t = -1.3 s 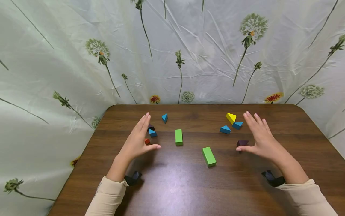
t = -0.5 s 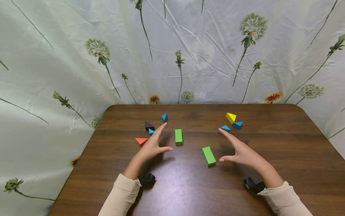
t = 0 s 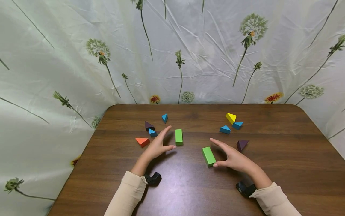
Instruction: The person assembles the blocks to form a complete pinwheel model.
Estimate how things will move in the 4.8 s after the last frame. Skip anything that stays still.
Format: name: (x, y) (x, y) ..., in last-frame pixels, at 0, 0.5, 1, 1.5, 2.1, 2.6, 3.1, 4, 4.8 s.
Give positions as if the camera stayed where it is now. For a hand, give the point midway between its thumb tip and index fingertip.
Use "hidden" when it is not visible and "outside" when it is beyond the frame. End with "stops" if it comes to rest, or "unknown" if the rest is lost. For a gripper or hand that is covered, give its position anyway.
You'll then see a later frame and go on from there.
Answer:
green rectangular block: (179, 137) (179, 137) (179, 138) (181, 138) (186, 142) (187, 143) (188, 143) (194, 143) (194, 143)
green rectangular block: (209, 157) (209, 157) (209, 157) (208, 157) (203, 159) (202, 161) (199, 161) (196, 160) (196, 160)
left hand: (172, 137) (176, 137) (175, 137) (177, 138) (183, 141) (183, 141) (185, 141) (190, 141) (191, 143)
right hand: (211, 152) (209, 154) (208, 156) (207, 157) (202, 159) (201, 160) (200, 161) (197, 160) (197, 158)

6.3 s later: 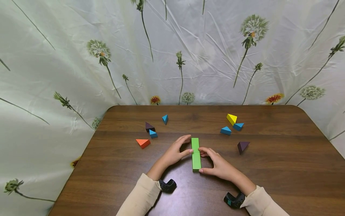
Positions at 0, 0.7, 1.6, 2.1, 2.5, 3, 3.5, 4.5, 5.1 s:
small blue triangular block: (226, 130) (226, 130) (226, 130) (226, 130) (226, 130) (226, 130) (226, 130) (223, 130) (213, 130)
left hand: (191, 144) (194, 153) unknown
right hand: (197, 160) (198, 159) (206, 147) (216, 134) (221, 129) (224, 128) (225, 129) (221, 129) (211, 129)

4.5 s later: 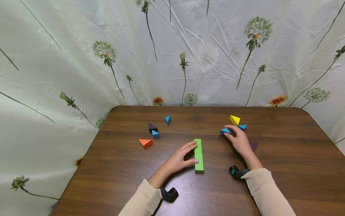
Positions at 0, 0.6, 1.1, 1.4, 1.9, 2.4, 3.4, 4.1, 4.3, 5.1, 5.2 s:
small blue triangular block: (226, 131) (216, 131) (210, 133) (209, 134) (208, 134) (208, 133) (203, 132) (200, 133) (200, 133) (196, 135) (196, 135)
right hand: (224, 130) (214, 130) (208, 133) (207, 133) (207, 132) (206, 132) (202, 131) (200, 131) (200, 131) (196, 134) (196, 134)

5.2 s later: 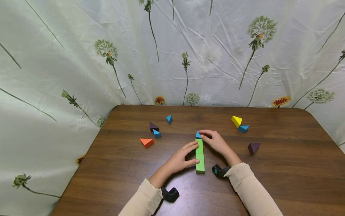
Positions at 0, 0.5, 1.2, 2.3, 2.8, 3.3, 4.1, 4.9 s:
right hand: (198, 134) (198, 136) (198, 136) (221, 128) (236, 133) (248, 140) (253, 148) (252, 149)

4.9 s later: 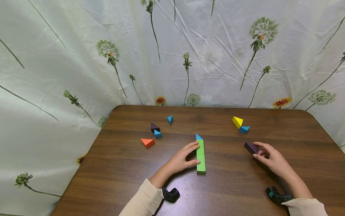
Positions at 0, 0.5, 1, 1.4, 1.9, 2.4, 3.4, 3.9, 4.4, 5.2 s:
dark purple triangular block: (252, 148) (251, 146) (247, 140) (236, 134) (223, 128) (215, 131) (208, 136) (206, 136) (204, 136) (203, 137)
right hand: (253, 150) (253, 148) (248, 142) (237, 136) (224, 130) (215, 132) (209, 136) (208, 137) (205, 137) (204, 138)

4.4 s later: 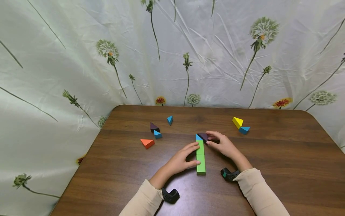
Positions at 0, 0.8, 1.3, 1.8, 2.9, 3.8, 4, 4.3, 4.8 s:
right hand: (205, 138) (204, 138) (204, 138) (212, 131) (243, 124) (245, 129) stops

